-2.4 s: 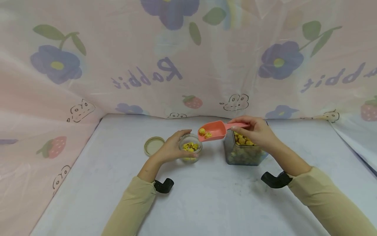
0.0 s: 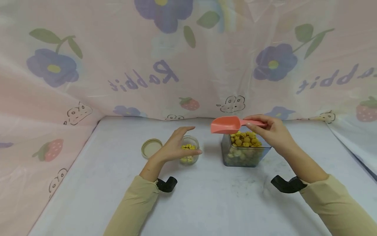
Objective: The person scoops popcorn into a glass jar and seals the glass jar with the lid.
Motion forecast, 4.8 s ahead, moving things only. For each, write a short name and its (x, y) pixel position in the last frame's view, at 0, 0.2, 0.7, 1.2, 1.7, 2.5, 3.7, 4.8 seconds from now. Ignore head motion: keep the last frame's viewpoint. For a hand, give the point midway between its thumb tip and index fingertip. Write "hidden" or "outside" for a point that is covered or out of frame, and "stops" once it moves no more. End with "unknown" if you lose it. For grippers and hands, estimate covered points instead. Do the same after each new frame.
pink plastic scoop: (230, 125) (235, 124) (250, 125) (260, 128) (262, 128) (264, 129) (253, 135) (251, 136)
left hand: (199, 140) (205, 137) (222, 135) (233, 135) unknown
right hand: (248, 122) (253, 123) (270, 125) (280, 128) (281, 128) (277, 127) (264, 132) (263, 135)

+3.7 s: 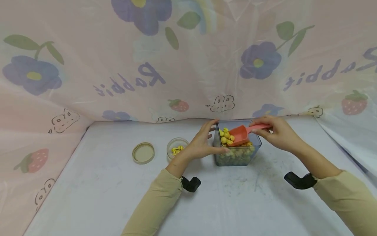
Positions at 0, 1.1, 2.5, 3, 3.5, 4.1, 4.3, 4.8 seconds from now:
pink plastic scoop: (242, 134) (240, 135) (240, 131) (241, 129) (241, 127) (232, 125) (227, 125) (211, 126)
left hand: (225, 134) (226, 134) (226, 134) (226, 134) (221, 134) (208, 134) (202, 135) (190, 137)
right hand: (253, 130) (252, 133) (254, 130) (257, 127) (257, 125) (247, 124) (242, 123) (228, 123)

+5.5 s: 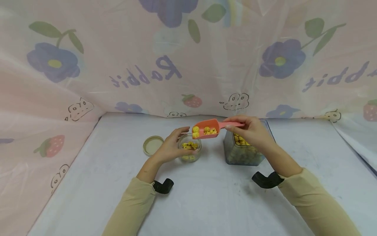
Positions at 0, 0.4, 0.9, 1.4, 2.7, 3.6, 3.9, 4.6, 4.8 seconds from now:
pink plastic scoop: (212, 128) (211, 129) (210, 130) (208, 133) (223, 125) (248, 122) (254, 123) (261, 127) (261, 128)
left hand: (194, 140) (193, 144) (193, 144) (193, 144) (198, 138) (220, 132) (227, 132) unknown
right hand: (227, 125) (224, 126) (223, 127) (221, 129) (240, 122) (268, 121) (275, 122) (280, 126) (279, 126)

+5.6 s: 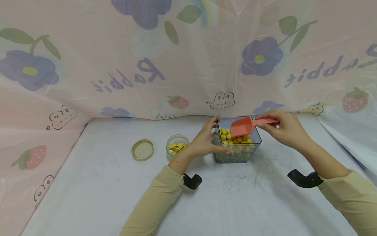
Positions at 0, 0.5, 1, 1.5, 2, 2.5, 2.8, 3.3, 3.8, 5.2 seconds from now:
pink plastic scoop: (246, 126) (243, 127) (236, 129) (236, 127) (237, 126) (239, 125) (241, 124) (239, 121) (231, 120) (202, 126)
left hand: (227, 131) (227, 132) (227, 131) (227, 131) (227, 131) (227, 131) (227, 132) (221, 131) (208, 129) (183, 138)
right hand: (260, 123) (254, 123) (245, 126) (248, 124) (250, 123) (254, 122) (256, 122) (255, 120) (247, 119) (217, 123)

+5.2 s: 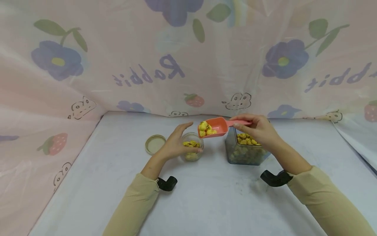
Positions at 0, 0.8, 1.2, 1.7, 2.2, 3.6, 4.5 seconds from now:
pink plastic scoop: (219, 126) (214, 129) (213, 130) (212, 132) (212, 133) (240, 123) (260, 128)
left hand: (199, 136) (195, 143) (194, 143) (194, 143) (194, 143) (212, 134) (237, 134)
right hand: (234, 123) (228, 126) (227, 127) (225, 129) (225, 129) (260, 121) (280, 125)

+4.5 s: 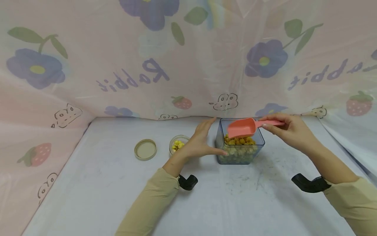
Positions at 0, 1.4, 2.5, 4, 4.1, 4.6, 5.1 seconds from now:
pink plastic scoop: (246, 127) (251, 131) (241, 135) (244, 128) (244, 128) (246, 127) (249, 126)
right hand: (264, 124) (264, 127) (251, 133) (259, 126) (259, 126) (260, 125) (263, 124)

